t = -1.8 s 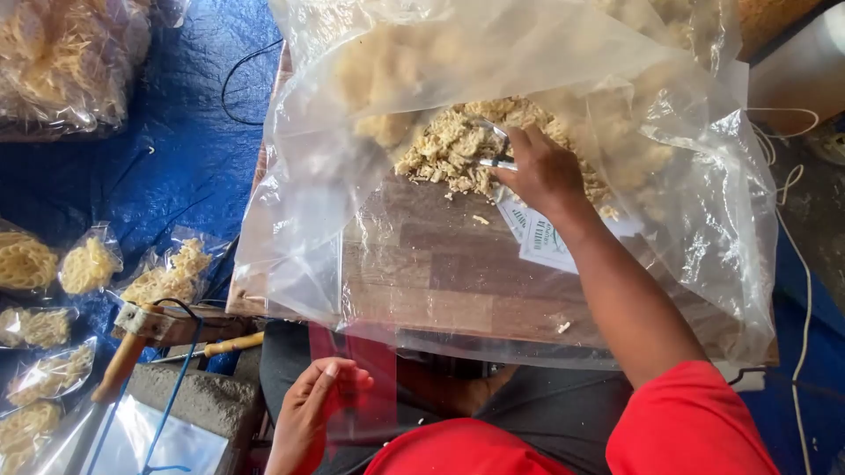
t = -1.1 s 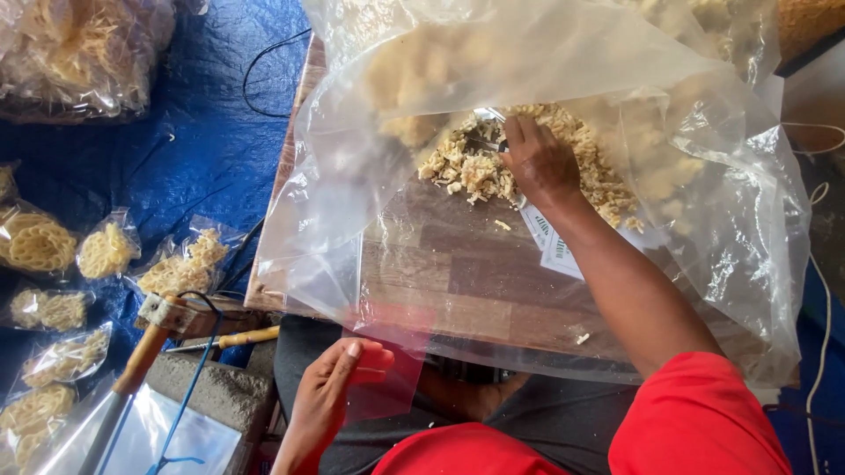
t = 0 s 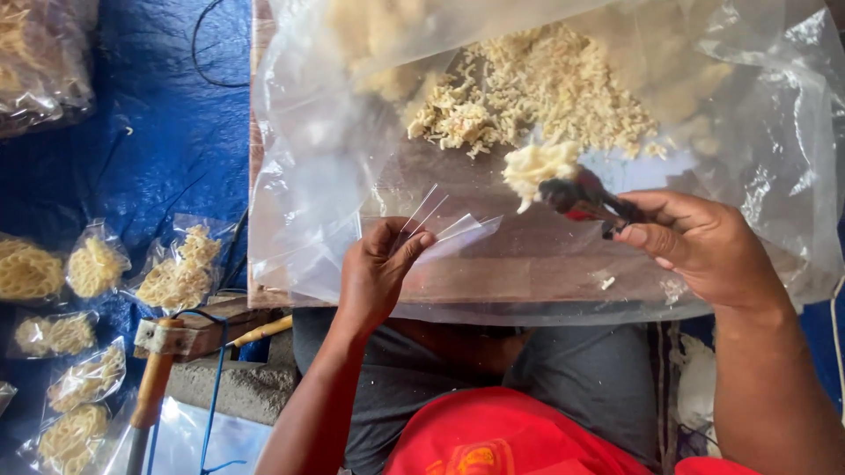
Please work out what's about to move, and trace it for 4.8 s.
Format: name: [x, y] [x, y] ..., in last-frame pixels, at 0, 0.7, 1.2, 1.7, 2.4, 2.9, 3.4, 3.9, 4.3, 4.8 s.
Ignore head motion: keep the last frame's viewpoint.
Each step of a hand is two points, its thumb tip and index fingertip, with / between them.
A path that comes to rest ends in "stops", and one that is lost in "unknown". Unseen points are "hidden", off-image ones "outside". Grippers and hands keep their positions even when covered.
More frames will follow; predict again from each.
metal tongs: [597, 205] [586, 238] [563, 230] [570, 218] [575, 191] [604, 214] [523, 268] [564, 197] [543, 217] [509, 221]
small clear plastic bag: [433, 240] [455, 255] [465, 262] [454, 258] [474, 268] [422, 278] [427, 377] [441, 339] [441, 371] [417, 359]
pale cracker chunk: [539, 169] [526, 220] [507, 223] [502, 223] [521, 211] [483, 242] stops
left hand: [429, 237]/[424, 237] [448, 258]/[433, 248] [459, 268]/[461, 263] [451, 257]/[443, 258] [446, 261]/[458, 264] [418, 262]/[413, 258] [414, 356]/[420, 358] [430, 295]/[441, 295] [427, 351]/[435, 351] [399, 342]/[411, 341]
right hand: [632, 240]/[614, 202] [613, 265]/[599, 237] [603, 252]/[584, 218] [608, 232]/[596, 204] [614, 211]/[604, 186] [622, 244]/[614, 207] [534, 293]/[521, 245] [571, 237]/[583, 181] [544, 233]/[549, 190] [516, 248]/[523, 225]

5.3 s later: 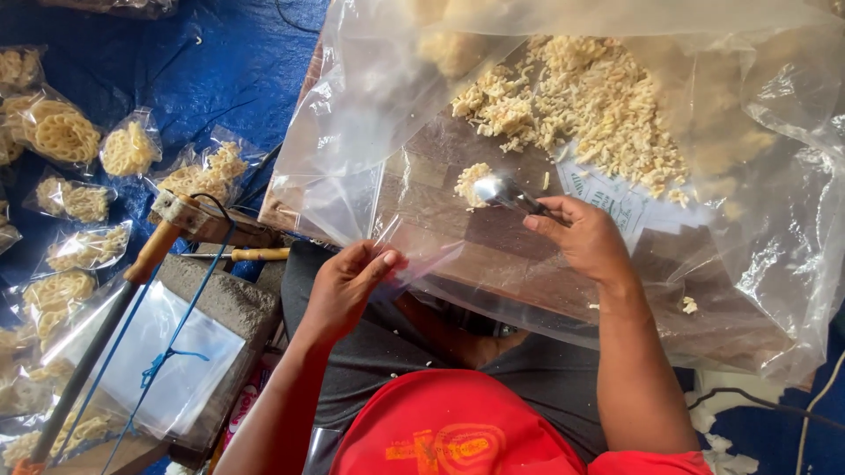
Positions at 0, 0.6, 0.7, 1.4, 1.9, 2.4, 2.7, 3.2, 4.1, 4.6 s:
metal tongs: [515, 199] [543, 214] [540, 215] [522, 245] [518, 249] [506, 247] [487, 257] [503, 260] [546, 215] [538, 218]
small clear plastic bag: [416, 261] [445, 229] [444, 229] [442, 249] [448, 255] [428, 257] [412, 260] [421, 282] [403, 272] [395, 274]
pale cracker chunk: [474, 185] [490, 199] [483, 201] [430, 245] [407, 267] [377, 265] [354, 276] [377, 288] [372, 278] [367, 279]
left hand: [402, 256]/[404, 258] [438, 240]/[431, 229] [431, 242]/[426, 234] [441, 267]/[443, 239] [436, 280]/[444, 245] [410, 269]/[423, 233] [400, 267]/[411, 235] [413, 271]/[430, 237] [390, 229]/[399, 220] [393, 221]/[401, 213]
right hand: [529, 221]/[532, 204] [568, 242]/[564, 213] [568, 247]/[562, 217] [547, 275]/[535, 237] [540, 293]/[531, 229] [534, 294]/[516, 232] [517, 299]/[494, 241] [533, 302]/[514, 243] [569, 256]/[566, 207] [558, 261]/[553, 212]

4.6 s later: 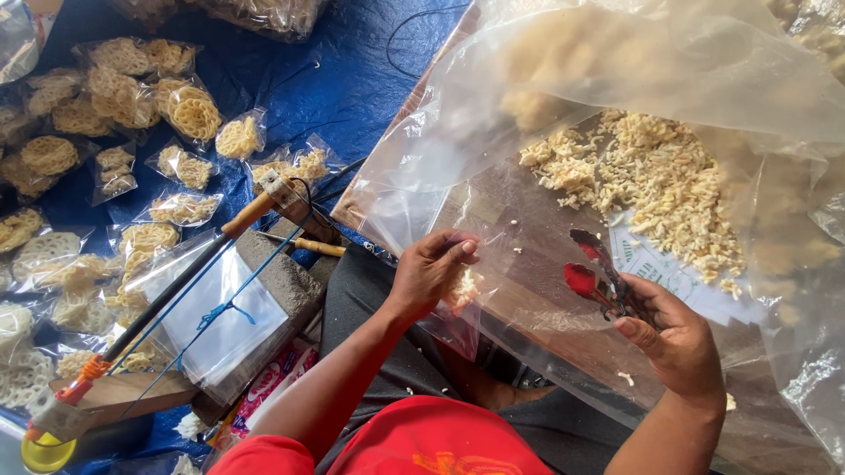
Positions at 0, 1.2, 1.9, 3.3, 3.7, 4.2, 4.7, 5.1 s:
metal tongs: [605, 281] [597, 277] [643, 269] [652, 272] [653, 271] [653, 270] stops
small clear plastic bag: [458, 297] [506, 306] [540, 313] [550, 312] [546, 315] [544, 323] [539, 322] [542, 315]
pale cracker chunk: [461, 286] [504, 318] [536, 334] [541, 335] [536, 332] [536, 337] [531, 336] [529, 334]
left hand: [470, 248]/[477, 243] [506, 271]/[515, 264] [526, 316]/[535, 285] [522, 340]/[543, 311] [521, 313]/[532, 324] [525, 328]/[542, 317] [520, 323]/[536, 316] [515, 315]/[533, 315]
right hand: [619, 327]/[621, 280] [606, 316]/[582, 274] [658, 314]/[625, 271] [664, 317]/[635, 270] stops

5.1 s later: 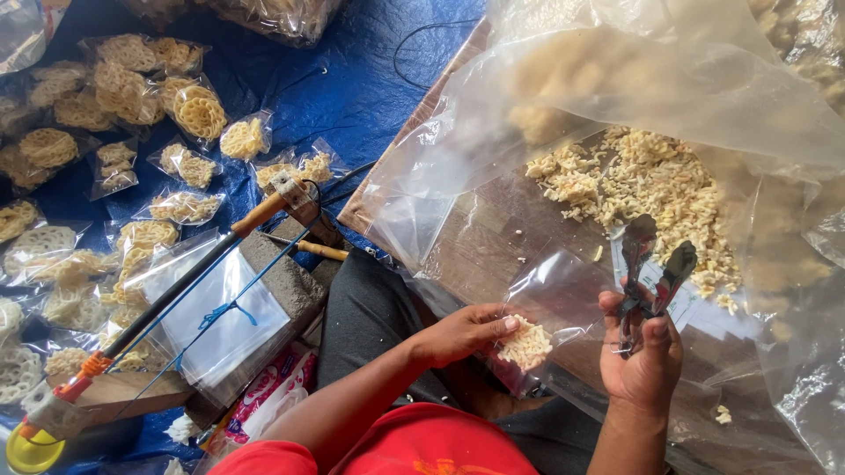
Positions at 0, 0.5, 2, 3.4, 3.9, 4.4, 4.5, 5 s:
metal tongs: [643, 284] [646, 283] [562, 197] [695, 245] [697, 253] [714, 268] [711, 267] [689, 257]
small clear plastic bag: [539, 325] [541, 321] [440, 284] [483, 247] [492, 249] [500, 243] stops
pale cracker chunk: [526, 343] [525, 340] [437, 289] [480, 251] [489, 256] [493, 251] [492, 252] [498, 256]
left hand: [512, 323]/[530, 325] [512, 327]/[526, 322] [438, 303]/[443, 269] [480, 272]/[483, 239] [489, 277]/[487, 242] [485, 268]/[477, 231] [483, 269]/[481, 233] [498, 267]/[487, 262]
right hand: [658, 327]/[631, 288] [660, 323]/[635, 287] [548, 219]/[579, 191] [686, 265]/[731, 241] [686, 268]/[720, 253] [705, 286]/[736, 275] [705, 285]/[737, 275] [674, 277]/[728, 258]

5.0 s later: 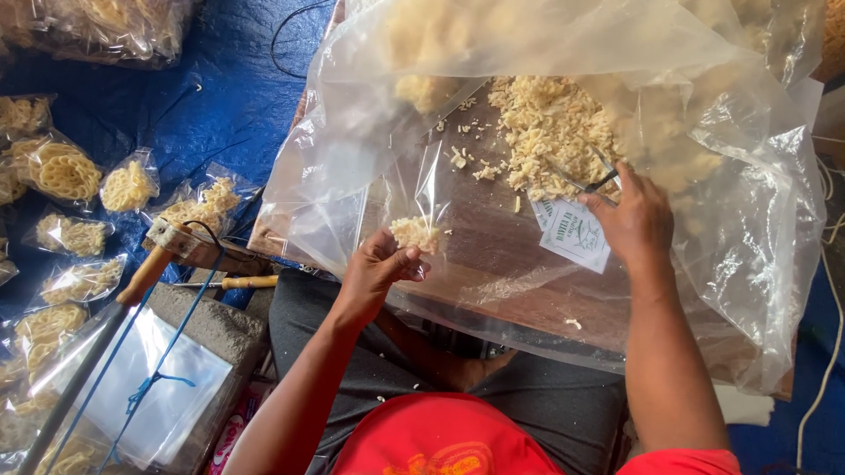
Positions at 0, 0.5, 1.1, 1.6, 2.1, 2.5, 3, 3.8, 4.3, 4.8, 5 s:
metal tongs: [588, 177] [594, 204] [587, 192] [583, 200] [614, 205] [606, 213] [610, 201] [567, 249] [608, 184] [562, 166] [575, 163]
small clear plastic bag: [416, 218] [466, 241] [442, 243] [436, 229] [427, 224] [448, 232] [445, 229] [489, 249] [432, 245] [431, 230] [439, 222]
pale cracker chunk: [415, 235] [461, 253] [440, 254] [434, 239] [424, 233] [442, 241] [435, 233] [471, 253] [429, 255] [426, 240] [433, 230]
left hand: [417, 246]/[408, 244] [461, 283]/[445, 253] [450, 283]/[444, 254] [439, 262]/[434, 233] [430, 255]/[431, 223] [453, 265]/[426, 235] [439, 254]/[420, 219] [460, 283]/[455, 231] [428, 282]/[434, 259] [439, 270]/[430, 237] [451, 258]/[430, 218]
right hand: [582, 198]/[621, 165] [463, 266]/[475, 258] [578, 217]/[610, 190] [578, 228]/[609, 206] [608, 234]/[636, 199] [597, 229]/[623, 206] [612, 220]/[627, 208] [596, 271]/[583, 241] [607, 201]/[637, 166] [558, 183]/[571, 170] [583, 185]/[592, 169]

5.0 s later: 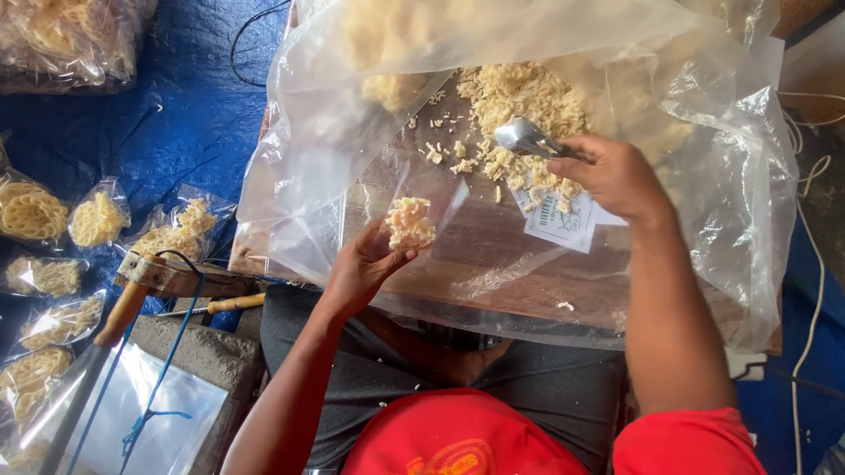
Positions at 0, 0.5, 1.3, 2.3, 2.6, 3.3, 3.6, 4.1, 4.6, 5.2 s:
metal tongs: [541, 144] [541, 204] [543, 138] [554, 165] [529, 191] [564, 216] [575, 224] stops
small clear plastic bag: [416, 218] [448, 220] [403, 240] [423, 200] [440, 211] [433, 221] [463, 241] [462, 265] [465, 272] [461, 262]
pale cracker chunk: [411, 227] [430, 230] [404, 255] [417, 213] [428, 219] [432, 240] hidden hidden hidden hidden
left hand: [431, 252]/[407, 215] [424, 254]/[416, 211] [417, 284]/[406, 239] [421, 238]/[396, 195] [418, 239]/[415, 196] [443, 269]/[427, 218] [457, 279]/[435, 223] [437, 237]/[440, 243] [461, 262]/[448, 231] [478, 305]/[460, 256]
right hand: [552, 165]/[560, 148] [575, 228]/[563, 195] [540, 162]/[559, 121] [580, 193]/[569, 157] [555, 216]/[551, 173] [507, 227]/[512, 179] [472, 217]/[474, 208] [458, 243]/[456, 235] [469, 240]/[466, 232] [482, 230]/[477, 226]

